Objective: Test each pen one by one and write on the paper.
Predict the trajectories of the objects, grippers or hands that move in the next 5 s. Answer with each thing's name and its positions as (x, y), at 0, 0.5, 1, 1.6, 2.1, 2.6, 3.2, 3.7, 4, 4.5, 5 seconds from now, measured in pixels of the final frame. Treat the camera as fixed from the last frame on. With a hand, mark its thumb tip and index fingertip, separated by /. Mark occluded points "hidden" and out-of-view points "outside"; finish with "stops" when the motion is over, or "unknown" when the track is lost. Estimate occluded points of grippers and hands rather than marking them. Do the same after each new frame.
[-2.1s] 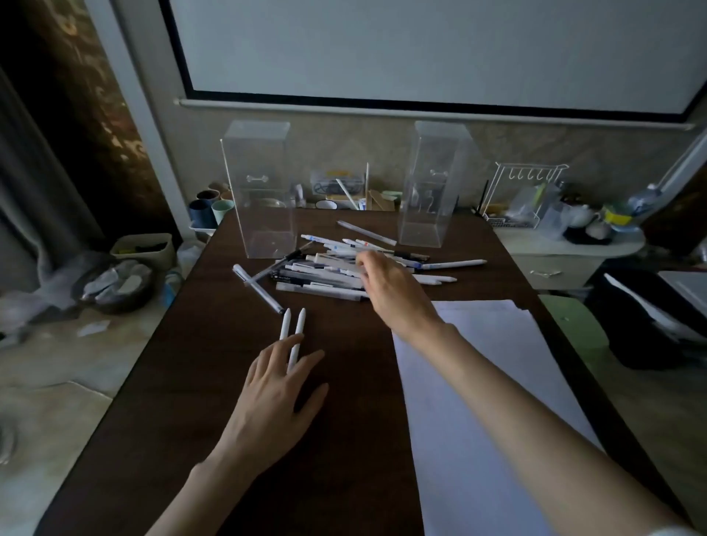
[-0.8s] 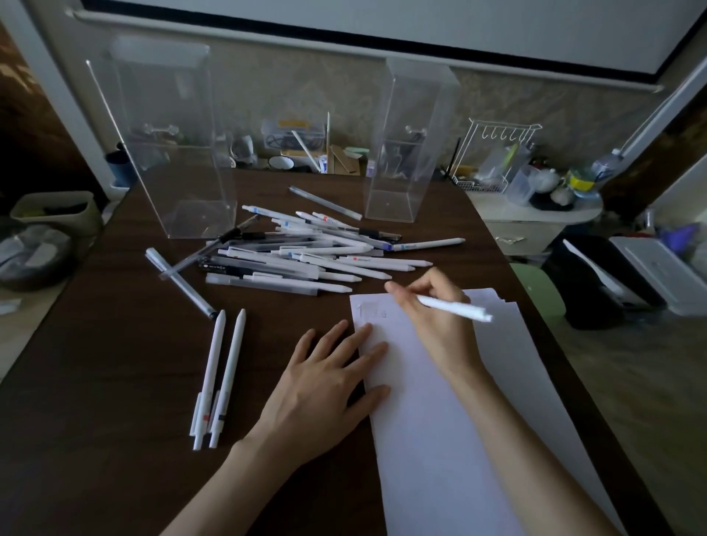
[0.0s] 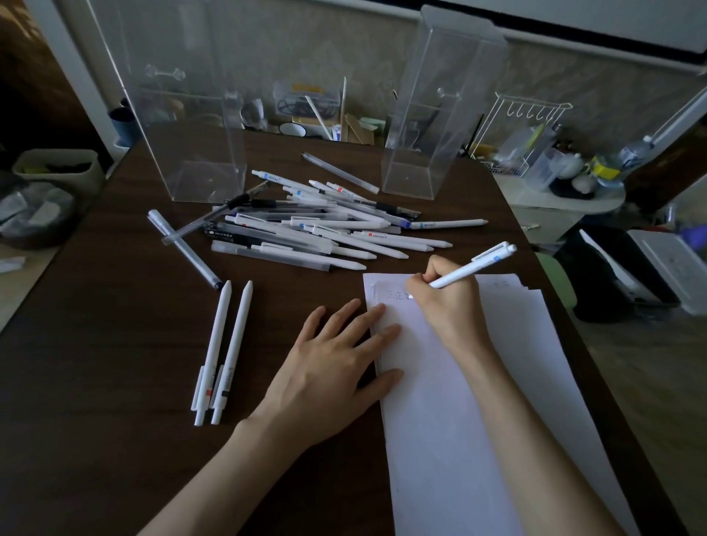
white click pen with blue label: (466, 270) (466, 270) (498, 294) (387, 303) (330, 305) (263, 326) (255, 334) (248, 340) stops
clear capped pen with black end: (271, 256) (271, 256) (271, 256) (271, 256) (271, 256) (264, 256) (338, 320) (445, 322) (451, 322) (468, 263) (457, 267)
left hand: (398, 369)/(398, 325) (399, 369)/(399, 319) (399, 370)/(398, 315) (395, 377)/(398, 334) (352, 382)/(348, 336) (289, 401)/(277, 354) (320, 335)/(312, 306) (392, 341)/(384, 341) (407, 349)/(389, 342) (402, 354)/(387, 315) (400, 354)/(386, 316)
right hand: (414, 278)/(435, 290) (413, 275)/(431, 291) (421, 256)/(439, 270) (382, 286)/(378, 255) (358, 290)/(345, 253) (278, 254)/(281, 239) (356, 317)/(349, 320) (399, 327)/(399, 331) (409, 327)/(406, 338) (413, 265)/(432, 279) (414, 272)/(430, 284)

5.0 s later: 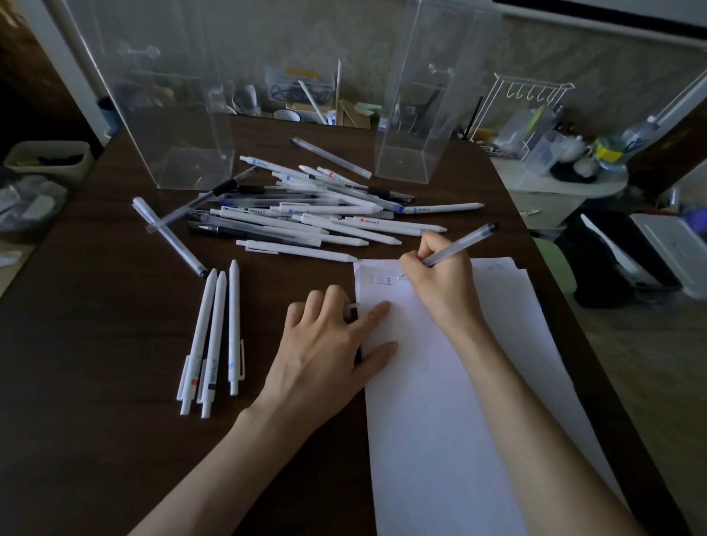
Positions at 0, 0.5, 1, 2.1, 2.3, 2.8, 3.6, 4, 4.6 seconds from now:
clear capped pen with black end: (450, 251) (448, 249) (444, 251) outside outside hidden hidden hidden hidden
clear gel pen with frosted cap: (170, 236) (170, 236) (170, 236) (170, 236) (170, 236) (170, 236) (171, 234) (162, 259) (467, 289)
left hand: (390, 340)/(378, 303) (352, 307)/(355, 282) (369, 307)/(355, 309) outside outside/(652, 507) (611, 505)/(575, 419) (175, 345)/(170, 307) (133, 330)/(82, 272) (428, 322)/(413, 305)
right hand: (406, 257)/(422, 269) (406, 256)/(421, 269) (378, 260)/(402, 275) outside outside outside/(685, 485) (156, 249)/(193, 238) (189, 272)/(194, 276) (415, 290)/(430, 310)

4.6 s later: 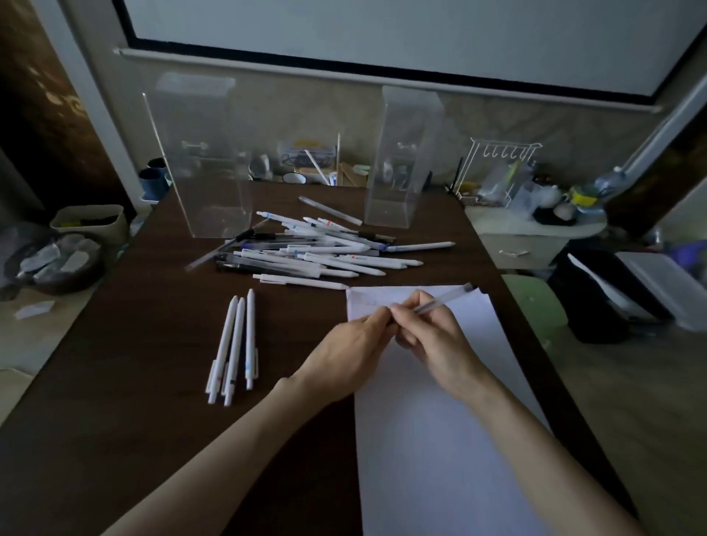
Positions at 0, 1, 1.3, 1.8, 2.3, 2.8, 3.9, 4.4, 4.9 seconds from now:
clear gel pen with frosted cap: (433, 304) (436, 284) (430, 286) (431, 284) (431, 284) (432, 286) (413, 284) (383, 288) (261, 340)
white click pen with red label: (223, 349) (223, 349) (223, 349) (223, 349) (223, 349) (223, 349) (223, 349) (223, 349) (225, 334)
left hand: (400, 327)/(393, 319) (383, 330)/(381, 312) (382, 328)/(381, 311) (383, 328)/(381, 311) (381, 330)/(381, 314) (360, 309)/(357, 284) (369, 308)/(361, 311) (340, 317)/(341, 297) (238, 340)/(226, 309)
right hand: (390, 304)/(402, 319) (393, 280)/(409, 290) (393, 280)/(407, 294) (395, 283)/(408, 293) (394, 285)/(408, 292) (381, 269)/(392, 281) (370, 278)/(390, 299) (331, 289)/(338, 302) (267, 341)/(263, 313)

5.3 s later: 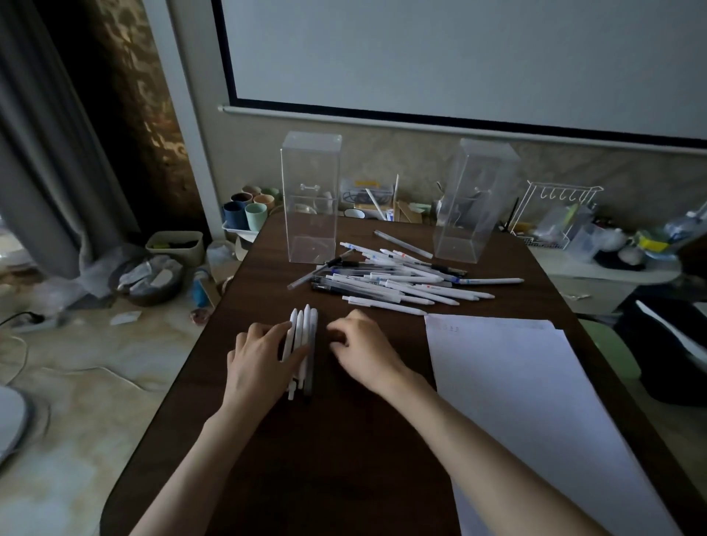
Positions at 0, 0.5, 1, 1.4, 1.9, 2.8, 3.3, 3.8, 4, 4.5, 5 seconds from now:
white click pen with blue label: (305, 345) (299, 316) (293, 335) stops
clear gel pen with frosted cap: (310, 351) (305, 318) (320, 335) stops
white click pen with clip: (384, 305) (374, 301) (500, 281) (485, 318) (492, 326) (509, 314) (508, 314) (507, 313) (509, 313) (452, 326) (445, 332)
white click pen with red label: (291, 335) (278, 327) (266, 346) stops
white click pen with black label: (297, 343) (285, 323) (277, 346) stops
left hand: (305, 341)/(289, 318) (318, 358)/(314, 343) (401, 354)/(406, 333) (440, 356)/(440, 349) (450, 358)/(449, 344) (474, 381)/(474, 351) (471, 382)/(468, 357) (471, 382)/(468, 357) (471, 381)/(469, 355) (467, 375)/(464, 330) (465, 361)/(449, 331)
right hand: (334, 338)/(327, 320) (410, 304)/(383, 275) (470, 311)/(481, 292) (467, 317)/(492, 334) (462, 316)/(490, 325) (465, 311)/(478, 326) (469, 316)/(485, 325) (466, 317)/(482, 326) (464, 310)/(483, 323) (451, 309)/(446, 291) (438, 306)/(435, 292)

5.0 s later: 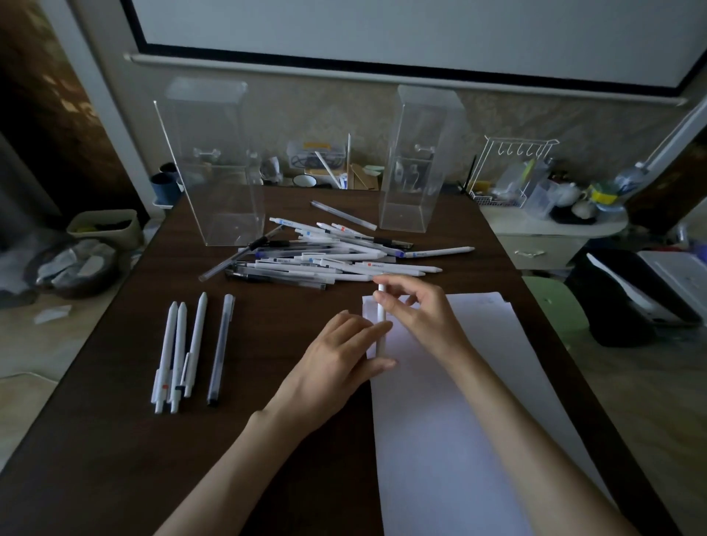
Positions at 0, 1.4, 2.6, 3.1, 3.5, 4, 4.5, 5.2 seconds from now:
white click pen with clip: (381, 320) (237, 322) (235, 347) stops
clear gel pen with dark end: (287, 276) (332, 305) (389, 343) (415, 330) (419, 337) (479, 311) (466, 291) (464, 293)
left hand: (398, 358)/(385, 319) (265, 367)/(248, 321) (374, 341)/(373, 332) (379, 336)/(377, 329) (390, 349)/(384, 349) (400, 353)/(388, 315) (412, 353)/(402, 324) (410, 352)/(401, 323)
right hand: (373, 291)/(370, 274) (347, 308)/(348, 303) (389, 342)/(393, 331) (421, 332)/(424, 320) (423, 339)/(426, 335) (457, 295)/(438, 303) (428, 293)/(443, 302) (425, 294)/(442, 304)

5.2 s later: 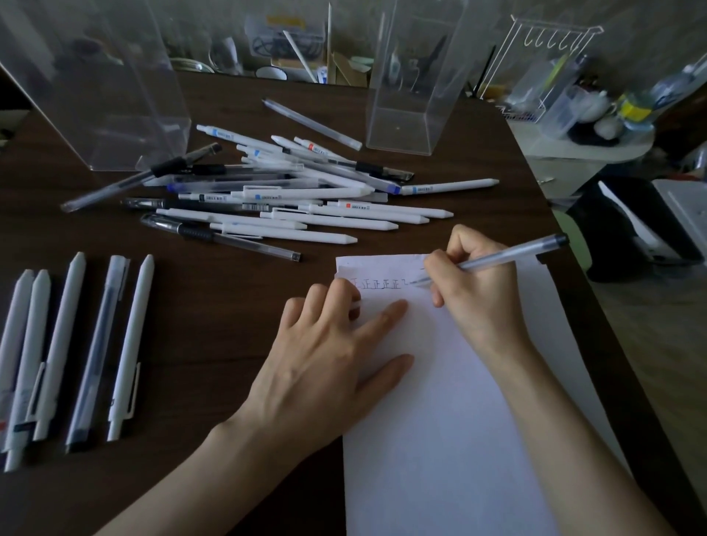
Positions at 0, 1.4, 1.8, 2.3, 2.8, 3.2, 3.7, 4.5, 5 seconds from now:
clear gel pen with dark end: (492, 260) (493, 269) (504, 258) (479, 251) (479, 249) (492, 251) (508, 266) (447, 274) (348, 230)
left hand: (404, 348)/(391, 298) (365, 295)/(359, 266) (378, 313)/(372, 299) (403, 358)/(398, 315) (403, 358)/(391, 322) (403, 357)/(395, 318) (390, 323)/(376, 309) (376, 313)/(376, 304) (298, 314)/(308, 293)
right hand: (429, 255)/(455, 274) (424, 223)/(433, 252) (433, 218)/(433, 263) (414, 251)/(433, 273) (418, 256)/(439, 272) (425, 253)/(446, 273) (418, 233)/(439, 262) (404, 236)/(392, 296) (331, 210)/(323, 264)

